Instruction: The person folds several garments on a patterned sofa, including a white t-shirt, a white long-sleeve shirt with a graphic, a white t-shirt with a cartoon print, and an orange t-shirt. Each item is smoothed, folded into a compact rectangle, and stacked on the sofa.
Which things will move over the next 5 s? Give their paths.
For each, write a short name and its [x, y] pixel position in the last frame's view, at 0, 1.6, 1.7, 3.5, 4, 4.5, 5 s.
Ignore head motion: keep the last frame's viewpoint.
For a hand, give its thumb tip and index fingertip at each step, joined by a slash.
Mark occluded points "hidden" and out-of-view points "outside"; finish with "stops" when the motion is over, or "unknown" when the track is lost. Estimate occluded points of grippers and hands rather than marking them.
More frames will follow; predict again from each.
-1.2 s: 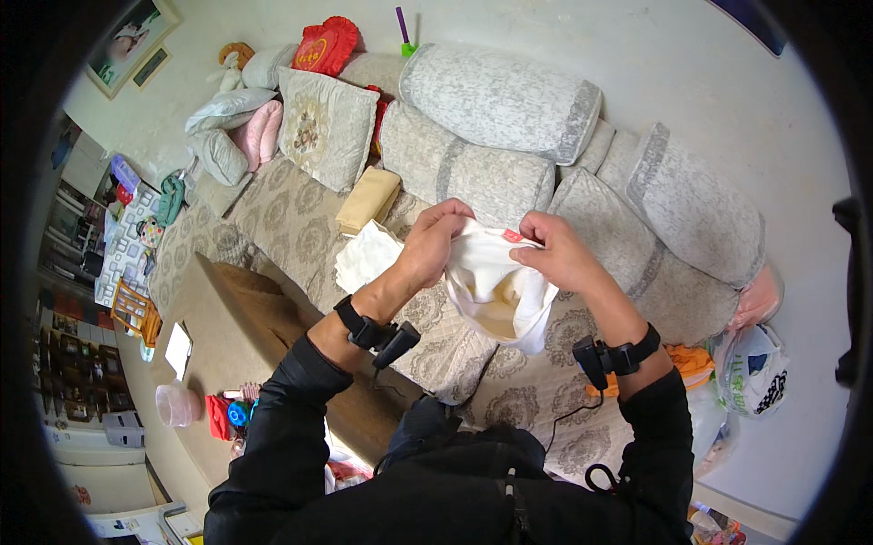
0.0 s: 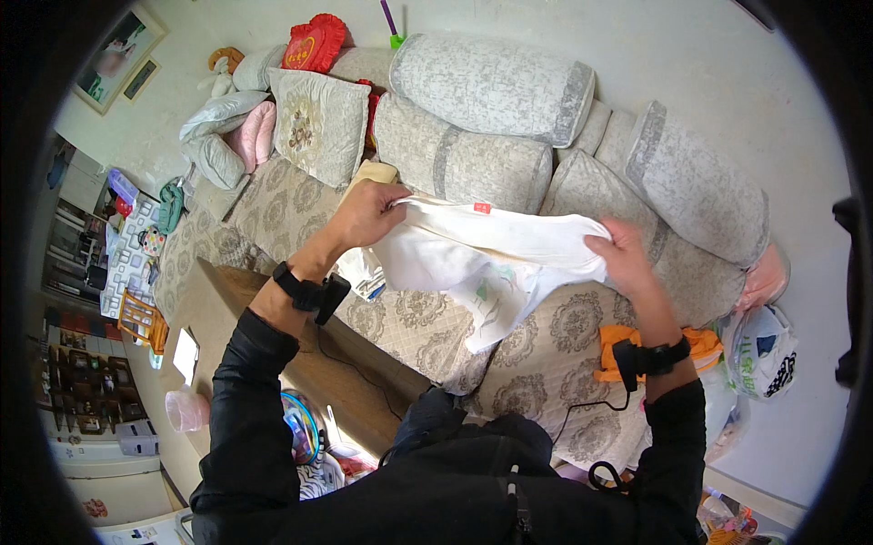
white t-shirt with cartoon print: [491, 262] [498, 273] [497, 273] [493, 304] [492, 328] [490, 343] [487, 346]
left hand: [407, 207]/[404, 201] [423, 271]/[418, 265] [421, 268]/[413, 261] [423, 263]/[418, 269] [442, 362]/[430, 361] [425, 387]/[427, 389] [427, 399]/[428, 398]
right hand: [582, 241]/[583, 238] [651, 247]/[645, 234] [652, 247]/[646, 233] [571, 298]/[577, 298] [514, 387]/[520, 387] [548, 358]/[560, 361] [526, 358]/[543, 354]

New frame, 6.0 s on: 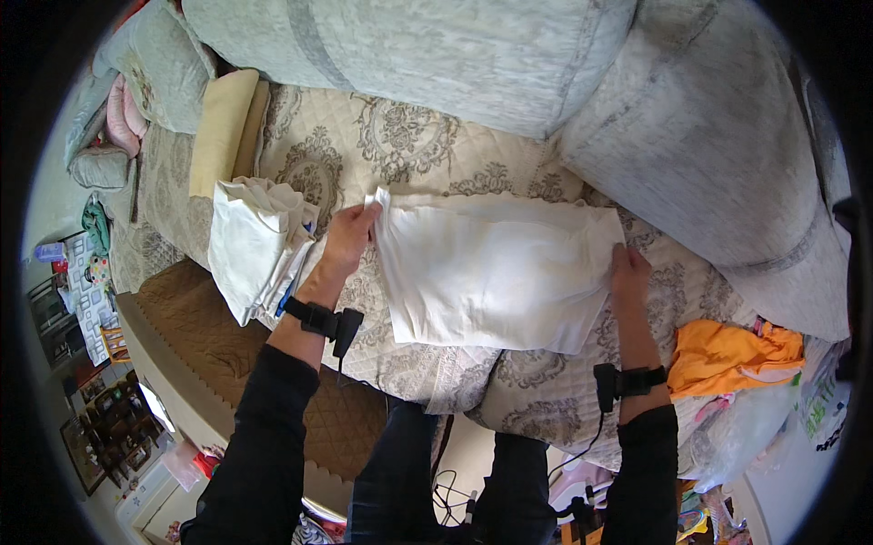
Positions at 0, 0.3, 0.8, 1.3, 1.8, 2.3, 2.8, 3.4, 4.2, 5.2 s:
white t-shirt with cartoon print: [496, 272] [489, 271] [430, 270] [447, 294] [407, 307] [472, 293] [466, 296] [457, 301] [410, 304] [420, 330]
left hand: [378, 205]/[386, 217] [395, 230]/[402, 237] [321, 274]/[330, 247] [380, 295]/[373, 296] [351, 323]/[352, 314] [431, 290]/[405, 263] [433, 282]/[431, 258] [362, 311]/[350, 297] [369, 302]/[365, 289] [340, 377]/[338, 373]
right hand: [613, 244]/[608, 255] [588, 255]/[590, 254] [571, 285]/[561, 271] [526, 292]/[540, 279] [409, 327]/[406, 285] [505, 295]/[521, 273] [487, 316]/[495, 303] [503, 304]/[515, 286] [497, 332]/[498, 327] [509, 382]/[513, 378]

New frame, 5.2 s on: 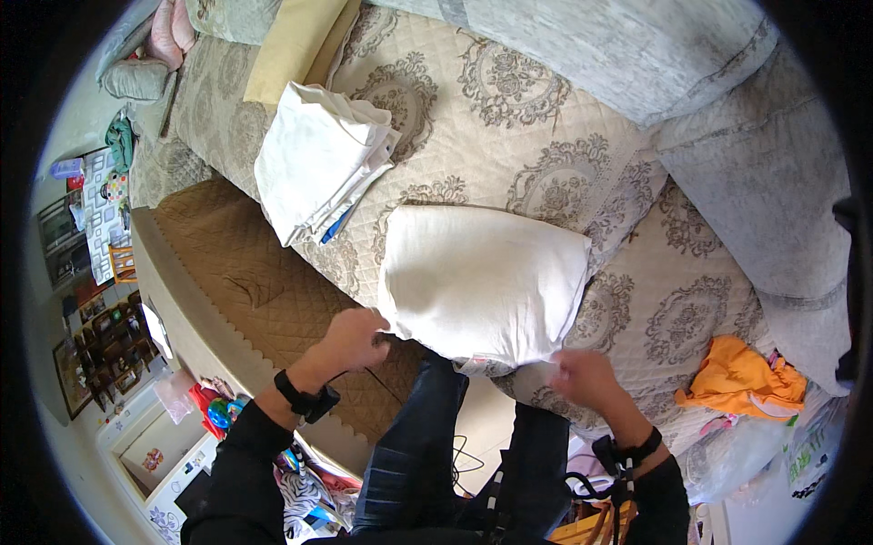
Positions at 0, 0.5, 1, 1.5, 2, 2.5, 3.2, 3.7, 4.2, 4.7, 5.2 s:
white t-shirt with cartoon print: [483, 283] [478, 280] [499, 250] [515, 194] [495, 250] [496, 258] [491, 259] [482, 226] [482, 245] [536, 245] [447, 235]
left hand: [385, 319]/[382, 314] [395, 222]/[398, 231] [422, 176]/[423, 166] [427, 91]/[435, 79] [380, 266]/[390, 260] [443, 245]/[438, 192] [428, 230]/[429, 191] [380, 253]/[384, 241] [405, 248]/[401, 243] [553, 303]/[531, 273] [408, 249]/[421, 236]
right hand: [561, 354]/[565, 350] [577, 265]/[576, 267] [618, 212]/[617, 203] [630, 170]/[632, 155] [571, 334]/[569, 320] [595, 269]/[612, 255] [578, 274]/[592, 245] [587, 287]/[579, 263] [562, 240]/[583, 231] [593, 242]/[580, 239] [479, 236]/[486, 208]

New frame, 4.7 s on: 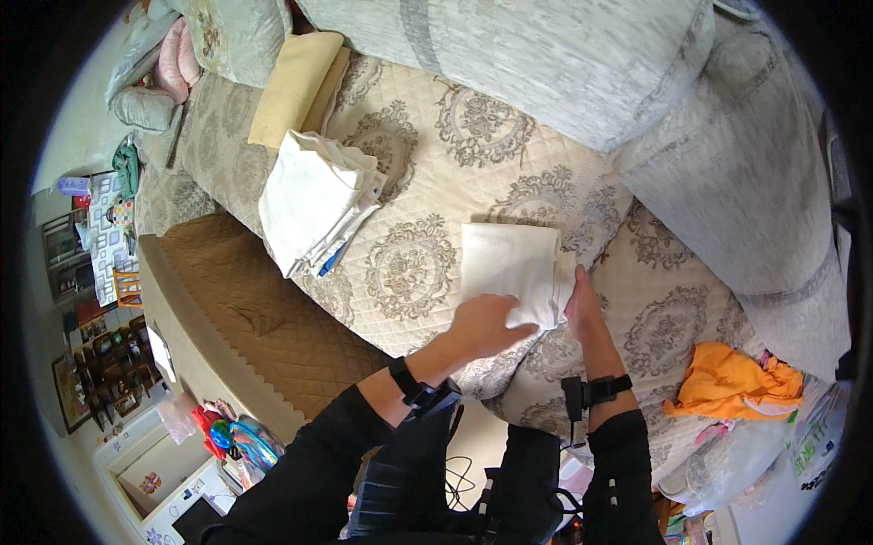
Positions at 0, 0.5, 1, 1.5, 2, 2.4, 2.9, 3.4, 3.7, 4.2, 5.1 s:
white t-shirt with cartoon print: [513, 272] [430, 266] [321, 197] [304, 203] stops
orange sleeveless shirt: [737, 383] [737, 383] [737, 383] [737, 383] [723, 371] [799, 437] hidden hidden hidden hidden outside
left hand: [526, 323]/[506, 297] [393, 279]/[406, 267] [280, 239]/[266, 237] [393, 350]/[394, 340] [553, 393]/[552, 385] [713, 433]/[740, 410] unknown
right hand: [567, 266]/[556, 264] [452, 265]/[459, 241] [353, 200]/[369, 162] [700, 397]/[695, 397] [748, 387]/[748, 389] [753, 474]/[751, 467] unknown

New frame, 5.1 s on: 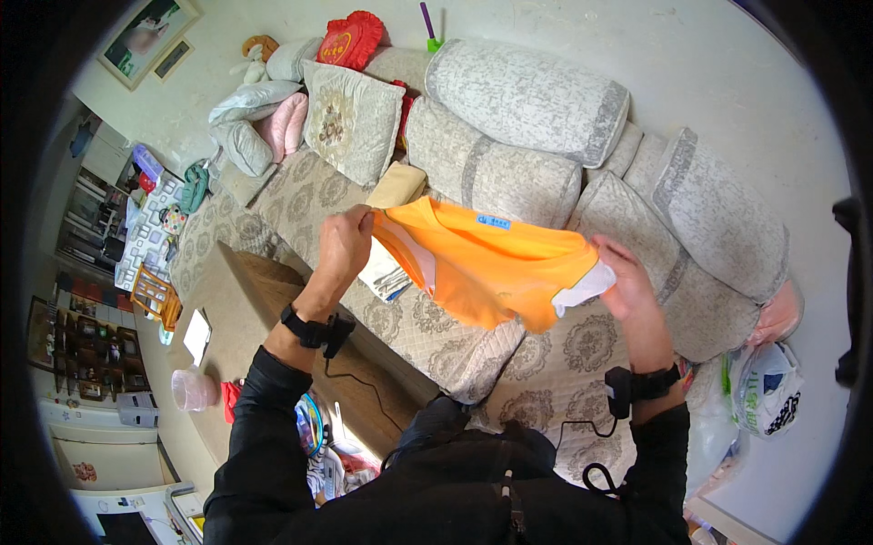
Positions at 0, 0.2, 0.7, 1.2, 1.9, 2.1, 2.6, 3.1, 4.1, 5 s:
orange sleeveless shirt: [484, 266] [492, 269] [494, 351] [480, 302] [480, 324] [483, 343] [483, 307] [483, 296] stops
left hand: [365, 219]/[370, 216] [370, 223]/[376, 221] [367, 359]/[373, 357] [423, 259]/[416, 255] [431, 394]/[434, 395] [431, 415]/[437, 414] [424, 326]/[428, 325] [453, 290]/[448, 276] [438, 318]/[432, 319] [419, 297]/[421, 305]
right hand: [607, 248]/[599, 237] [616, 251]/[614, 240] [620, 384]/[614, 388] [554, 268]/[559, 264] [517, 385]/[517, 388] [527, 422]/[526, 422] [543, 316]/[539, 318] [529, 280]/[537, 274] [534, 324]/[537, 325] [535, 290]/[538, 290]

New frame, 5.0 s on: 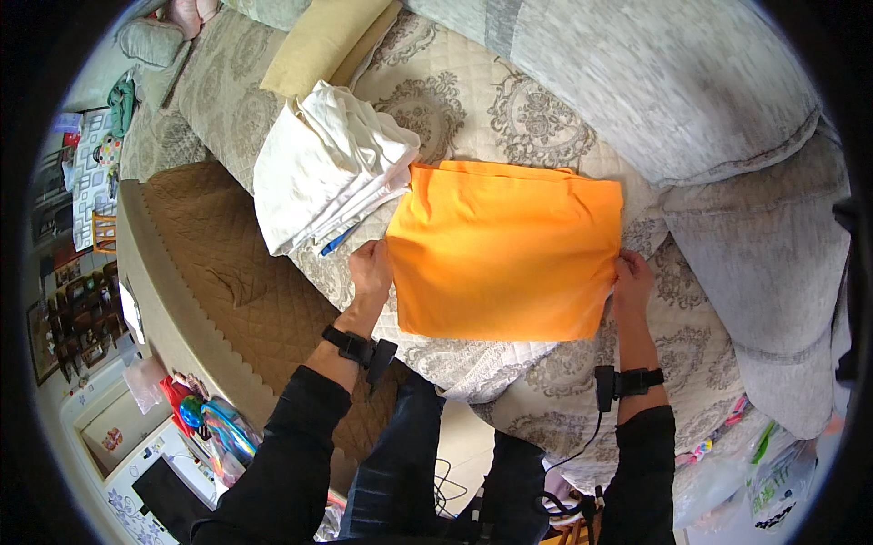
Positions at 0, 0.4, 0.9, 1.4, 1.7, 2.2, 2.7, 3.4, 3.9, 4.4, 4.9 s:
orange sleeveless shirt: [505, 252] [512, 251] [518, 215] [518, 217] [535, 212] [510, 266] [510, 265] [501, 277] [515, 274] [511, 271] [270, 215]
left hand: [387, 235]/[392, 249] [413, 200]/[416, 207] [413, 179]/[406, 184] [434, 199]/[440, 198] [372, 215]/[386, 167] [412, 263]/[419, 255] [413, 247]/[403, 248] [496, 352]/[504, 307] [503, 281]/[504, 233] [484, 291]/[469, 268] [246, 241]/[269, 207]
right hand: [612, 251]/[614, 249] [614, 235]/[614, 232] [643, 194]/[636, 190] [608, 216]/[602, 204] [697, 258]/[691, 219] [589, 297]/[591, 285] [572, 285]/[605, 260] [512, 293]/[505, 274] [540, 273]/[557, 247] [526, 304]/[560, 282] [516, 366]/[541, 323]

